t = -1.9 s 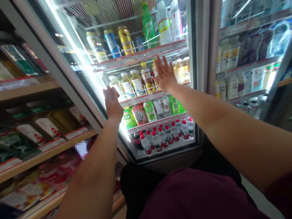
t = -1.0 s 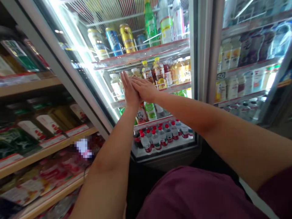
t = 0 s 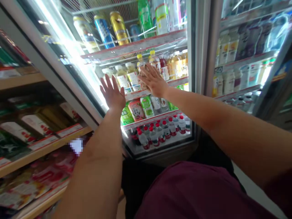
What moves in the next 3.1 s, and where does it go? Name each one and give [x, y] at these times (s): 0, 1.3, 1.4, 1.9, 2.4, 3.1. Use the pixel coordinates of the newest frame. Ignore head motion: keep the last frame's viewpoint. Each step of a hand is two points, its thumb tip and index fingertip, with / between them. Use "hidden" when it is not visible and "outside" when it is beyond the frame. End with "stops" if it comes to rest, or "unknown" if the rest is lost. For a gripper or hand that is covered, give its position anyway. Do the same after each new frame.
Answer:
small beige wiping cloth: [147, 78] [148, 80] [150, 79] [156, 68] [158, 72] [170, 61]
left hand: [124, 86]/[111, 77] [128, 82]/[119, 70] stops
right hand: [144, 86]/[137, 79] [147, 84]/[138, 78] [147, 83]/[138, 78] [151, 75]/[145, 65] [154, 77]/[149, 68] [164, 66]/[160, 56]

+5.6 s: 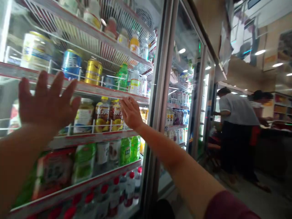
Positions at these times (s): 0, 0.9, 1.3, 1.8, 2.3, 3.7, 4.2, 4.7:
small beige wiping cloth: [128, 109] [133, 105] [130, 101] [126, 103] [119, 107] [119, 104] [116, 107] [107, 113]
right hand: [126, 105]/[120, 98] [126, 106]/[121, 97] [123, 100]/[118, 90] [121, 103]/[120, 92] [115, 107]/[111, 96] [112, 104]/[105, 92] [109, 109]/[103, 97] [102, 116]/[93, 107]

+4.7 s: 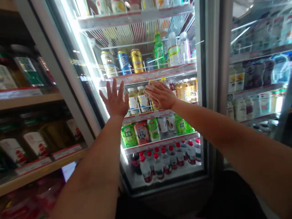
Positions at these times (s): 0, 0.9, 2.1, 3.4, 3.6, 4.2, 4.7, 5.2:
small beige wiping cloth: [154, 91] [152, 91] [146, 96] [155, 95] [162, 88] [164, 90] [165, 92] [169, 89]
right hand: [151, 95]/[143, 89] [147, 96]/[139, 89] [142, 101]/[134, 94] [152, 100]/[143, 93] [156, 93]/[150, 83] [161, 96]/[153, 88] [162, 97]/[154, 88] [164, 93]/[157, 84]

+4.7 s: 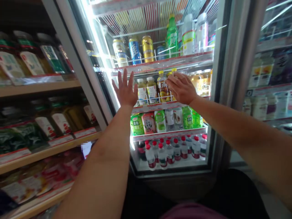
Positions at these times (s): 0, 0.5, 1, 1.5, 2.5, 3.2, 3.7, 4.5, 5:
small beige wiping cloth: [175, 83] [180, 80] [176, 84] [179, 82] [194, 75] [187, 77] [191, 76] [184, 68] [178, 74]
right hand: [171, 88]/[163, 79] [174, 84]/[167, 74] [172, 89]/[164, 80] [175, 86]/[170, 74] [189, 80]/[185, 68] [182, 83]/[176, 73] [186, 81]/[180, 69] [180, 70]/[178, 58] [175, 76]/[170, 66]

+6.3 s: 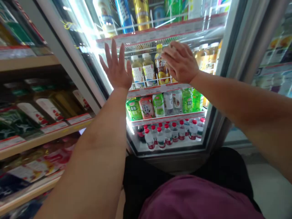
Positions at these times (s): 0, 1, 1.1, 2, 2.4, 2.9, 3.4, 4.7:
small beige wiping cloth: [172, 58] [159, 53] [164, 48] [163, 52] [161, 56] [157, 63] [158, 64] [154, 69]
right hand: [169, 63]/[161, 51] [154, 65]/[146, 53] [156, 58]/[149, 42] [157, 58]/[150, 45] [156, 64]/[146, 51] [153, 73]/[143, 65] [153, 73]/[144, 63] [150, 74]/[141, 65]

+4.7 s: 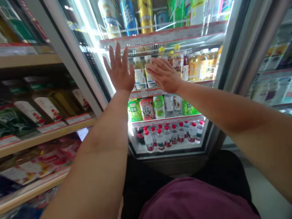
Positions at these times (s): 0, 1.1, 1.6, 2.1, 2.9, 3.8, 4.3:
small beige wiping cloth: [156, 72] [165, 66] [174, 58] [165, 64] [158, 62] [158, 60] [155, 67]
left hand: [132, 64]/[126, 48] [132, 65]/[125, 48] [131, 65]/[124, 48] [133, 63]/[126, 48] [170, 75]/[173, 67] [162, 73]/[171, 60] [158, 75]/[164, 60]
right hand: [152, 76]/[143, 67] [161, 71]/[152, 63] [167, 68]/[159, 57] [164, 68]/[154, 54] [184, 72]/[182, 53] [185, 71]/[182, 54] [188, 70]/[182, 54]

